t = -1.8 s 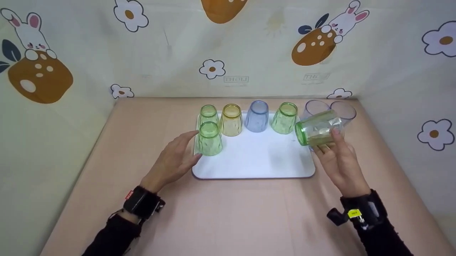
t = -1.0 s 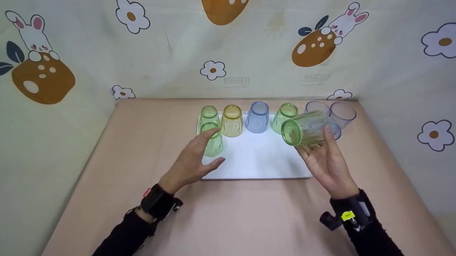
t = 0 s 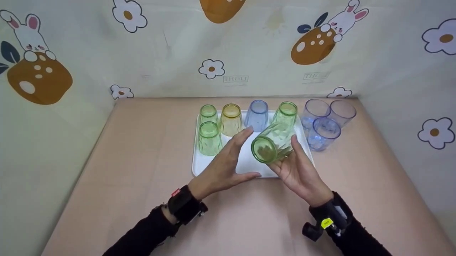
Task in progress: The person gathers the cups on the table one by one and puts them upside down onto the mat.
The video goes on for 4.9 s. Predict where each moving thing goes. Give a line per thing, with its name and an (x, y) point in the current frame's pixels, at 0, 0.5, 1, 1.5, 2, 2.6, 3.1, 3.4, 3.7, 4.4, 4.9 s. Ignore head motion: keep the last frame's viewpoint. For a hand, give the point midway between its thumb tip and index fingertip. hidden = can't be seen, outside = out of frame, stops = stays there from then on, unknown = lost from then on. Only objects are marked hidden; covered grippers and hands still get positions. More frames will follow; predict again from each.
green plastic cup: (272, 144) (263, 150) (263, 154) (264, 160) (263, 161) (248, 141) (249, 146) (250, 151) (245, 143) (243, 140) (242, 139)
left hand: (254, 155) (261, 160) (260, 162) (262, 167) (262, 167) (249, 144) (247, 144) (249, 149) (244, 140) (241, 134) (239, 134)
right hand: (281, 136) (272, 140) (271, 145) (271, 153) (268, 154) (283, 155) (288, 157) stops

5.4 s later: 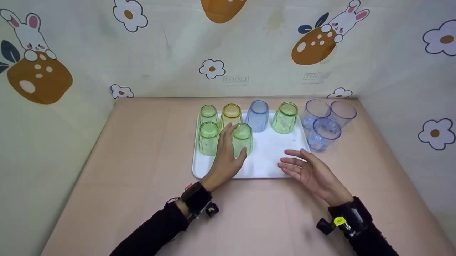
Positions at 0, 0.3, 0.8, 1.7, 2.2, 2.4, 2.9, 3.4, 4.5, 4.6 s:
left hand: (238, 139) (233, 145) (209, 150) (189, 151) (188, 152) unknown
right hand: (290, 152) (298, 149) (321, 143) (328, 140) (325, 137) (324, 136) (323, 138) (323, 134) (318, 132) (317, 132)

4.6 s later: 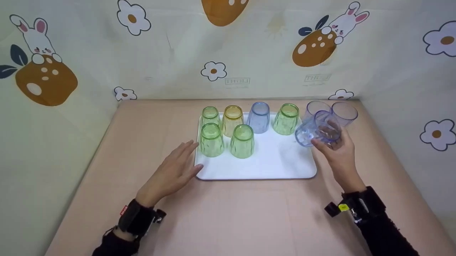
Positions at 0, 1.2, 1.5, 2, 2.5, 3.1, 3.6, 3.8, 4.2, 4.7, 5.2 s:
blue plastic cup: (318, 129) (297, 133) (287, 137) (274, 147) (269, 155) (268, 163) (268, 163) (268, 163) (265, 159) (273, 152) (279, 140)
right hand: (318, 133) (300, 134) (293, 137) (281, 142) (273, 144) (269, 147) (268, 148) (269, 149) (283, 155) (307, 141) (313, 140)

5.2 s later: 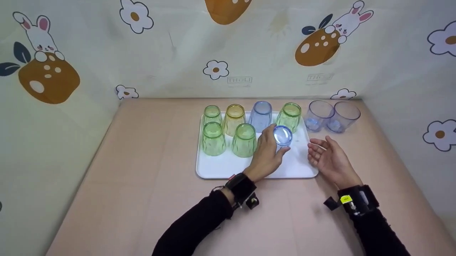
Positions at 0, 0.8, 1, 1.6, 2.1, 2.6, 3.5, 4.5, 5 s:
blue plastic cup: (343, 117) (343, 117) (343, 117) (343, 117) (343, 117) (343, 117) (343, 117) (345, 120) (350, 123)
left hand: (279, 138) (275, 132) (273, 131) (273, 131) (280, 137) (271, 149) (180, 134) (182, 134) (185, 137)
right hand: (315, 140) (321, 139) (325, 139) (332, 139) (337, 137) (344, 134) (346, 120) (346, 117) (352, 121)

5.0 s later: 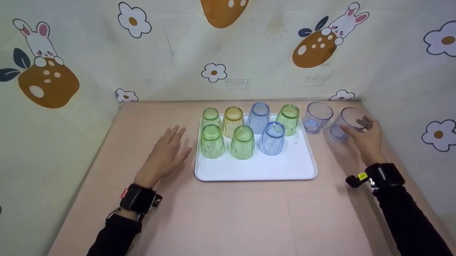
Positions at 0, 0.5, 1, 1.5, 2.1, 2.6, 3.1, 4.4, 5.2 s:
blue plastic cup: (348, 124) (354, 114) (341, 111) (322, 116) (303, 119) (291, 120) (283, 123) (287, 128) (307, 137)
left hand: (184, 140) (189, 141) (201, 141) (224, 146) (253, 143) (260, 136) (265, 131) (284, 131) (302, 135)
right hand: (351, 122) (357, 115) (348, 113) (330, 118) (311, 119) (302, 118) (295, 121) (315, 125) (342, 129)

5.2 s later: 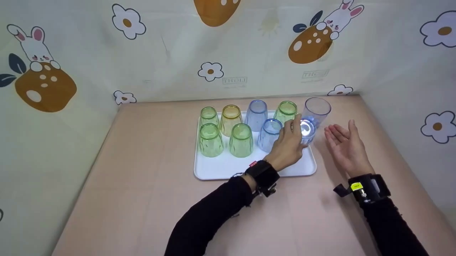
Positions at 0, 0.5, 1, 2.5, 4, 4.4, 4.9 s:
blue plastic cup: (305, 133) (303, 136) (299, 134) (295, 136) stops
left hand: (300, 131) (299, 135) (295, 133) (216, 147) (166, 147) (167, 147) (171, 146)
right hand: (340, 124) (340, 126) (338, 128) (326, 123) (317, 109) (316, 110) (321, 114)

